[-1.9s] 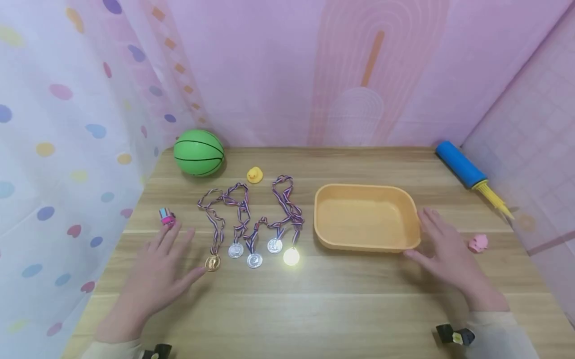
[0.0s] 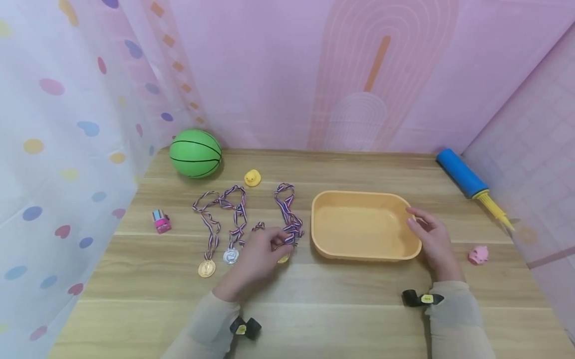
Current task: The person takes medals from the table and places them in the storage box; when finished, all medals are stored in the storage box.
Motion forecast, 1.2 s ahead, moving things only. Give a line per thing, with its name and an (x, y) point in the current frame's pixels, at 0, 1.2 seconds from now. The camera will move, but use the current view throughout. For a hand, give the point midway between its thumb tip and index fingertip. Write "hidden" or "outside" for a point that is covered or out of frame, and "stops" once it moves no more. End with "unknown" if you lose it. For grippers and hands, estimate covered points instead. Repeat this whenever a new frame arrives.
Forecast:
gold medal with striped ribbon: (284, 258) (281, 161)
left hand: (279, 245) (272, 145)

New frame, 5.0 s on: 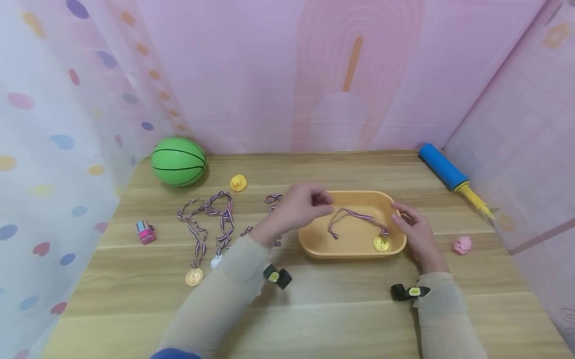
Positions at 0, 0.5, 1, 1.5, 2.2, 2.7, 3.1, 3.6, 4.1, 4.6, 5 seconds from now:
silver medal with striped ribbon: (255, 254) (255, 254) (255, 254) (256, 254) (254, 251) (253, 251) (251, 245) (253, 235) (251, 218) (262, 200) (268, 193)
left hand: (320, 208) (257, 240) (249, 243) (250, 251) (249, 250) (247, 242) (244, 234) (242, 222) (238, 205) (247, 189) (252, 181)

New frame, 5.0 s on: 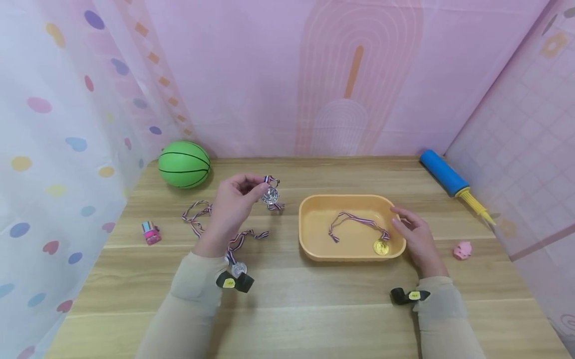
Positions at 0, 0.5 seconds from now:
silver medal with striped ribbon: (270, 195) (276, 181)
left hand: (255, 183) (261, 168)

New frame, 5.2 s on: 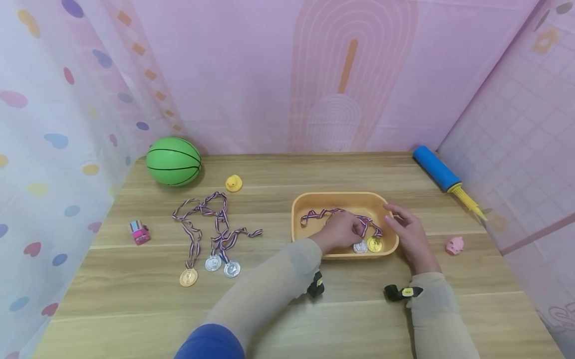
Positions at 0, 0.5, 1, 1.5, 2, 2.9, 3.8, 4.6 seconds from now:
left hand: (348, 239) (347, 238) (339, 219) (258, 222) (218, 246) (217, 263) (222, 267) (223, 266)

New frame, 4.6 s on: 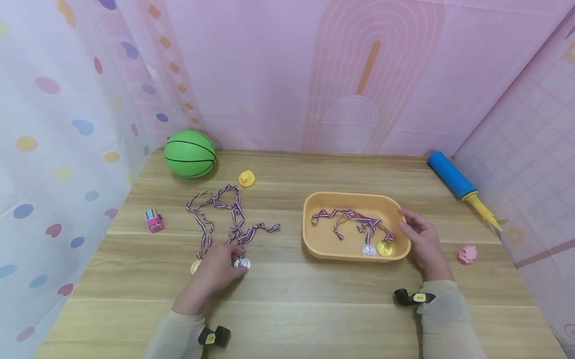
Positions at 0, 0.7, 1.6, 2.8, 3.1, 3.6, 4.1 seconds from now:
silver medal with striped ribbon: (243, 264) (245, 263) (252, 260) (269, 219) (297, 212) (348, 212) (369, 220)
left hand: (233, 260) (237, 260) (245, 249) (261, 205) (288, 198) (340, 199) (359, 209)

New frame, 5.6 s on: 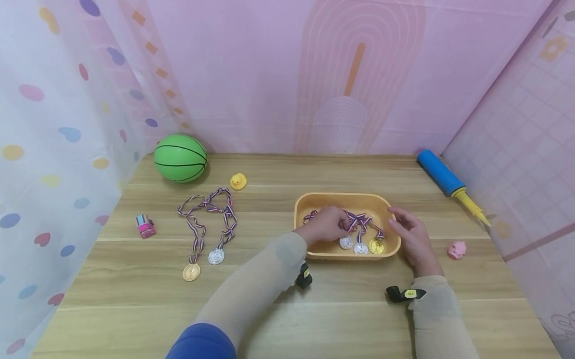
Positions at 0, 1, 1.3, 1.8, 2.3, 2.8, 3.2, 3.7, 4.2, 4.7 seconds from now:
left hand: (334, 233) (333, 238) (334, 236) (327, 221) (289, 205) (214, 229) (210, 246) (208, 248) (209, 252) (210, 252)

